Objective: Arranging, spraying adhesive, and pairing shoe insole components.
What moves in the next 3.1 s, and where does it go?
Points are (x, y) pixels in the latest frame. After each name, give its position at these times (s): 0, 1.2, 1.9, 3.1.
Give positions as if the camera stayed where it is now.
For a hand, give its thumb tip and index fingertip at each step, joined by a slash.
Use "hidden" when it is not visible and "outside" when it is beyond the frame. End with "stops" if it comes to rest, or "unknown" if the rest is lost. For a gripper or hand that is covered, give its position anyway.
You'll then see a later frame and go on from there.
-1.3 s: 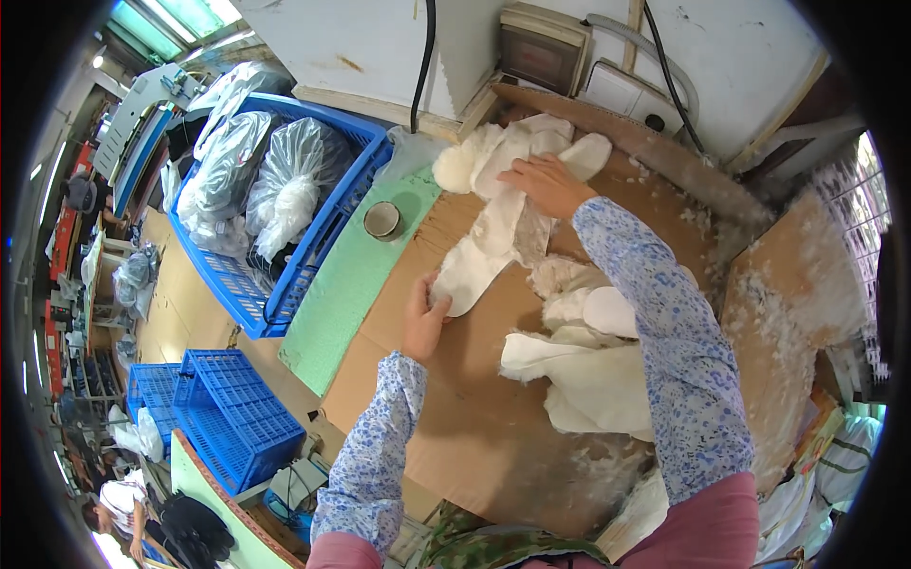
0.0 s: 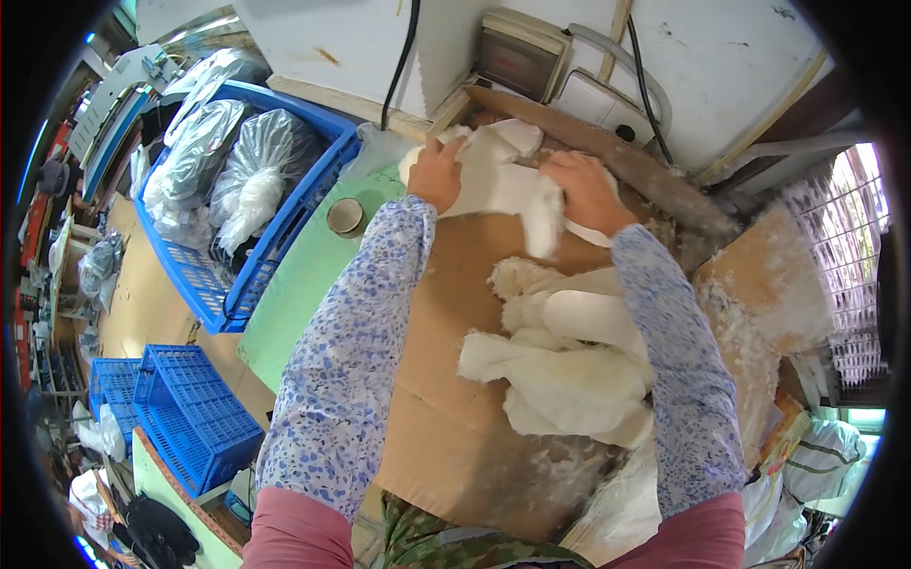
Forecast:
left hand: (451, 172)/(463, 145) outside outside outside
right hand: (557, 192)/(545, 178) (391, 516)/(400, 520) outside outside

